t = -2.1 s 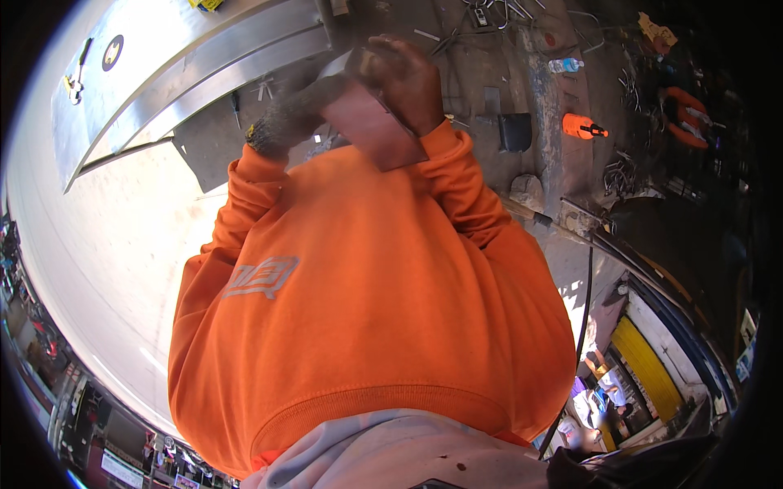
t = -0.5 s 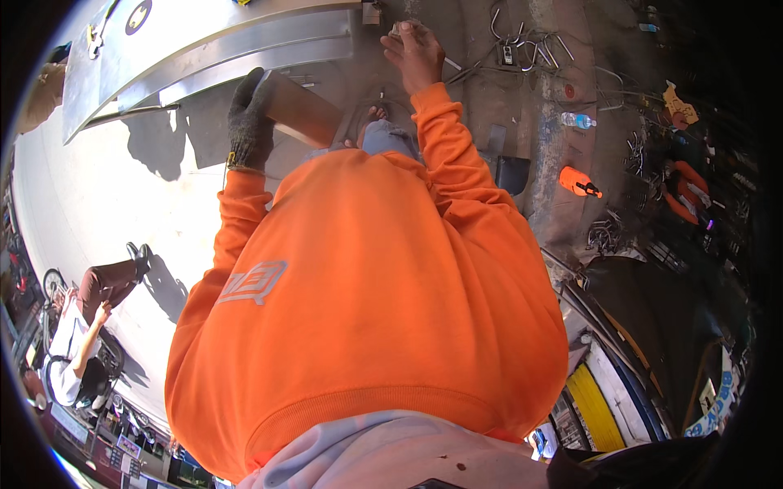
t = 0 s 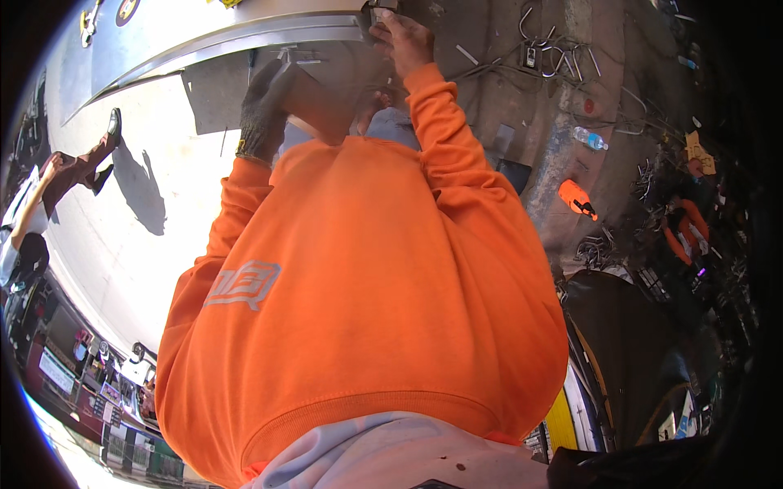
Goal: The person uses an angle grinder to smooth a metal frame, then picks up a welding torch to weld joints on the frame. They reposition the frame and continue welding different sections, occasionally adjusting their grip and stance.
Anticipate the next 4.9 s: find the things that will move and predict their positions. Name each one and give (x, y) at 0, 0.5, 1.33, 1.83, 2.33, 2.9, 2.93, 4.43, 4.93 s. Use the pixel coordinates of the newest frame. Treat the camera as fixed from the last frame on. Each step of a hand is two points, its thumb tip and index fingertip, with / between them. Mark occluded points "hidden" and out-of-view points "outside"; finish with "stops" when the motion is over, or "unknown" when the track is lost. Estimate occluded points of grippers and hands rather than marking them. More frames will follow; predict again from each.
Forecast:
bent shiny sheet-metal plate: (316, 103) (322, 85) (317, 90) (318, 93) (320, 95) (313, 101) stops
left hand: (286, 76)/(281, 64) (292, 52)/(288, 47) (292, 55)/(289, 49) (295, 58)/(290, 51) (298, 60)/(293, 53) stops
right hand: (384, 15)/(380, 15) (381, 14)/(375, 14) (380, 10)/(375, 12) (373, 13)/(369, 15) (381, 13)/(380, 16) (374, 15)/(365, 13) (373, 16)/(363, 16) (372, 8)/(362, 6) (370, 13)/(363, 9)

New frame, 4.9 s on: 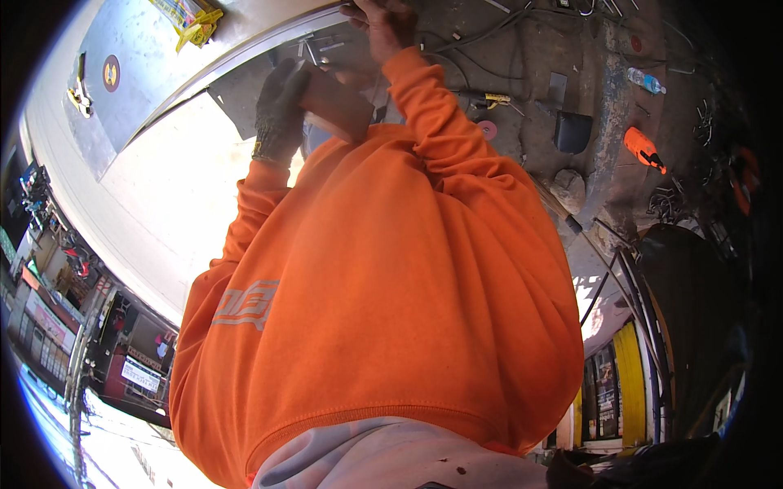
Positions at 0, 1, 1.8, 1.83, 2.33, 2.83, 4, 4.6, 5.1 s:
bent shiny sheet-metal plate: (334, 104) (329, 104) (332, 105) (332, 106) (333, 104) (367, 74) (411, 3) outside outside
small metal piece: hidden hidden hidden hidden hidden (417, 57) (459, 14) outside outside
left hand: (301, 73)/(294, 63) (295, 75)/(288, 65) (300, 76)/(291, 65) (299, 76)/(290, 66) (298, 76)/(292, 66) (328, 60)/(338, 28) (414, 40)/(410, 21) (423, 10)/outside (367, 5)/outside
right hand: outside outside outside outside outside (426, 46)/(413, 38) (457, 9)/outside outside outside

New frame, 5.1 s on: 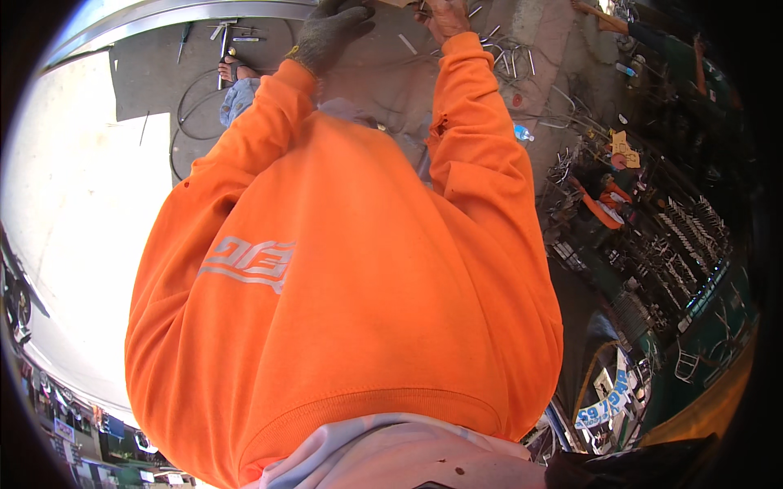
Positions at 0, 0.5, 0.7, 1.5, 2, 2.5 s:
bent shiny sheet-metal plate: (395, 2) (391, 3) (386, 5) outside outside outside
small metal piece: (423, 9) (413, 11) (406, 17) (411, 18) (396, 14) (377, 18)
left hand: (358, 9)/(358, 1) (377, 1)/outside (369, 14)/(370, 3) (322, 30)/(347, 20) (345, 24)/(370, 18) (314, 18)/(354, 4)
right hand: outside outside outside outside/(409, 1) outside outside

